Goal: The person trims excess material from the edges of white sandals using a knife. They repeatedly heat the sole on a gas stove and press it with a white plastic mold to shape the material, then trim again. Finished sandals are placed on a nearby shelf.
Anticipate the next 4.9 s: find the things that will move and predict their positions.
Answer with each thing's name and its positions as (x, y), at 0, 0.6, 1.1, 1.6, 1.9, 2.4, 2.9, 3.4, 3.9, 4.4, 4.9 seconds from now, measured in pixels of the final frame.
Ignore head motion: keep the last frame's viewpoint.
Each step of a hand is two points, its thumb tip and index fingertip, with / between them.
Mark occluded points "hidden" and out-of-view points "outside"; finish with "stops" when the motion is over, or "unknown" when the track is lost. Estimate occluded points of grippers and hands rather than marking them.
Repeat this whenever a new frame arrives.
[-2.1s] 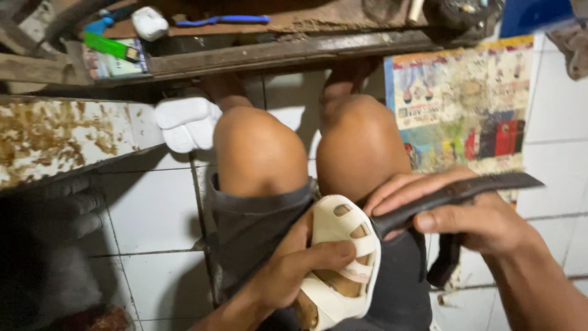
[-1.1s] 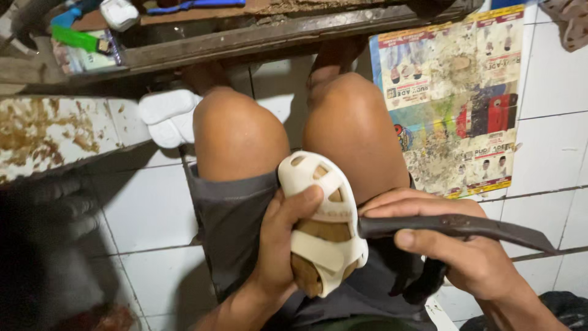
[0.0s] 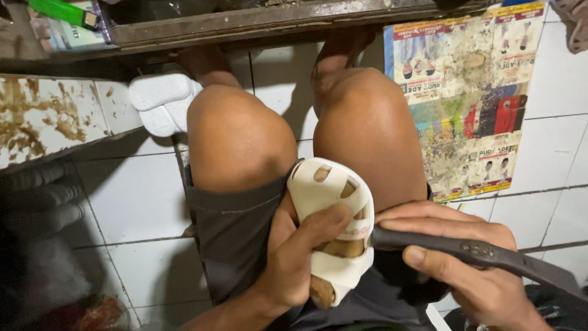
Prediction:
cream sandal with white sole: (331, 230) (336, 231) (337, 233) (352, 226) (348, 235) (368, 227) (362, 220) (324, 188) (314, 166) (317, 164) (313, 169)
black cobbler's hammer: (476, 250) (481, 226) (484, 226) (497, 182) (496, 185) (518, 179) (506, 213) (456, 239) (462, 273) (466, 241) (471, 243)
left hand: (337, 211)/(344, 192) (340, 209)/(344, 187) (332, 205)/(341, 186) (375, 239)/(359, 204) (361, 226)/(356, 194) (385, 252)/(364, 212) (382, 250)/(361, 210) (330, 225)/(282, 122) (317, 153)/(291, 124) (320, 142)/(284, 112) (327, 165)/(260, 110)
right hand: (412, 251)/(389, 226) (427, 243)/(391, 220) (422, 243)/(391, 217) (441, 223)/(405, 201) (431, 216)/(398, 193) (446, 222)/(408, 204) (441, 233)/(408, 210) (443, 239)/(394, 208) (418, 240)/(407, 198) (427, 236)/(400, 198) (428, 234)/(395, 201)

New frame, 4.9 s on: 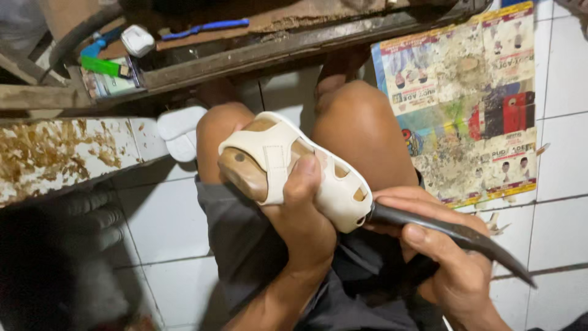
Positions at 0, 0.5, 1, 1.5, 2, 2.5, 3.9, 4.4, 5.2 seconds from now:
cream sandal with white sole: (296, 171) (293, 177) (314, 183) (312, 215) (305, 206) (308, 210) (314, 218) (360, 237) (388, 227)
black cobbler's hammer: (459, 234) (458, 219) (464, 210) (467, 223) (450, 213) (441, 199) (455, 186) (450, 141) (447, 160)
left hand: (304, 165)/(250, 124) (324, 189)/(248, 139) (348, 207)/(285, 135) (287, 220)/(295, 154) (288, 203)/(307, 147) (305, 204)/(317, 155) (323, 226)/(334, 171) (405, 323)/(356, 178) (342, 199)/(376, 168)
right hand: (415, 228)/(385, 200) (410, 235)/(381, 216) (421, 217)/(382, 207) (427, 235)/(391, 222) (389, 227)/(367, 211) (393, 224)/(362, 203) (391, 221)/(367, 208) (431, 148)/(440, 128) (400, 267)/(434, 195)

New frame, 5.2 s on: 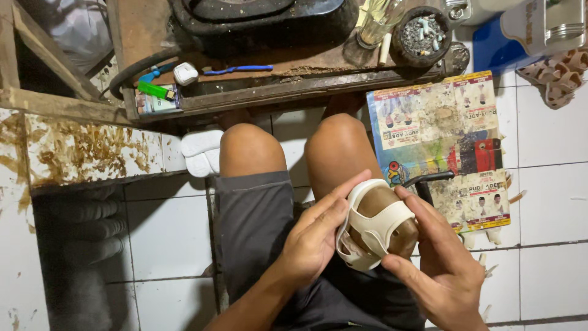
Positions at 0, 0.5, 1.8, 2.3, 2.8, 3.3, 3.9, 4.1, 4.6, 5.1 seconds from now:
cream sandal with white sole: (375, 225) (375, 228) (381, 215) (406, 175) (432, 169) (336, 224) (322, 210) (317, 200) (317, 194) (315, 195)
black cobbler's hammer: (423, 180) (423, 180) (423, 180) (423, 180) (423, 180) (423, 180) (423, 180) (420, 179) (431, 222) (416, 209)
left hand: (339, 200)/(367, 179) (402, 281)/(374, 186) (392, 194)/(407, 181) (406, 209)/(415, 168) (425, 210)/(432, 141) (322, 237)/(305, 177) (309, 206)/(286, 162) (303, 199)/(282, 161) (310, 195)/(281, 154) (324, 209)/(272, 159)
right hand: (384, 260)/(410, 199) (375, 266)/(403, 209) (372, 261)/(377, 279) (417, 184)/(405, 142) (419, 185)/(428, 134) (410, 223)/(366, 174) (428, 174)/(421, 163) (411, 195)/(418, 167) (408, 231)/(381, 218) (387, 233)/(370, 215)

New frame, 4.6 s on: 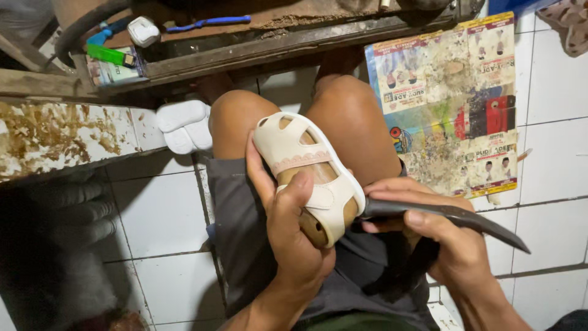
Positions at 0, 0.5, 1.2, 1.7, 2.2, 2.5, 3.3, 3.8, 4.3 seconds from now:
cream sandal with white sole: (309, 177) (306, 178) (316, 185) (361, 225) (332, 213) (330, 208) (339, 210) (344, 222) (328, 228)
black cobbler's hammer: (447, 214) (433, 204) (451, 170) (428, 160) (464, 185) (445, 174) (432, 128) (456, 136) (428, 160)
left hand: (300, 181)/(265, 130) (316, 197)/(254, 136) (304, 185)/(296, 138) (391, 259)/(364, 191) (352, 227)/(337, 196) (353, 224)/(337, 194) (358, 233)/(342, 205) (362, 243)/(344, 209) (338, 224)/(323, 181)
right hand: (414, 213)/(383, 198) (390, 217)/(370, 195) (414, 190)/(390, 180) (411, 163)/(423, 148) (449, 185)/(408, 178) (403, 195)/(377, 187) (406, 176)/(369, 176) (414, 165)/(387, 162) (414, 164)/(426, 148)

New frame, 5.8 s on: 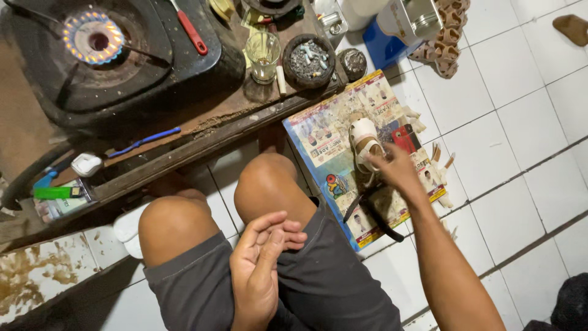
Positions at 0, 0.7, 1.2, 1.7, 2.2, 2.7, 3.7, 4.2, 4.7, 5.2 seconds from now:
cream sandal with white sole: (366, 149) (321, 152) (329, 205) (302, 309) (244, 267) outside outside outside stops
cream sandal with bare brown underside: hidden hidden hidden hidden hidden outside (159, 297) (195, 201) (230, 114) (215, 105)
left hand: (275, 232)/(283, 215) (285, 174)/(297, 152) (346, 234)/(338, 195) outside/(317, 280) (228, 311)/(200, 249) outside outside outside (147, 222)/(144, 208) (156, 230)/(152, 225)
right hand: (370, 154)/(385, 144) (341, 191)/(318, 195) (338, 213)/(319, 170) (302, 252)/(272, 216) (279, 263)/(249, 242) (191, 301)/(158, 266) (147, 256)/(121, 255) (198, 128)/(165, 174) (259, 70)/(215, 82) (246, 63)/(202, 74)

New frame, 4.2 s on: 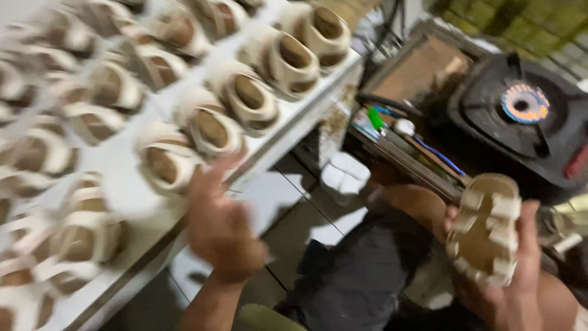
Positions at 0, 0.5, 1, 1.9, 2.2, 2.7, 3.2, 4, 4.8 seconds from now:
cream sandal with bare brown underside: (485, 230) (562, 226) (575, 215) (563, 226) (555, 217) (560, 216) (560, 221) (572, 224) (584, 176)
white rubber sole: (349, 166) (349, 166) (349, 166) (359, 180) (336, 184) (543, 83) (529, 80) (520, 76) (524, 92)
left hand: (247, 190)/(234, 155) (345, 172)/(351, 165) (346, 182)/(349, 178) (360, 199)/(363, 177) (346, 180)/(345, 175) (526, 105)/(545, 64) (517, 101)/(522, 63) (516, 88)/(520, 68) (511, 109)/(517, 50)
right hand: (540, 208)/(470, 193) outside/(569, 200) outside/(575, 190) outside/(565, 205) outside/(565, 193) outside/(556, 188) outside/(556, 192) outside/(569, 195) outside

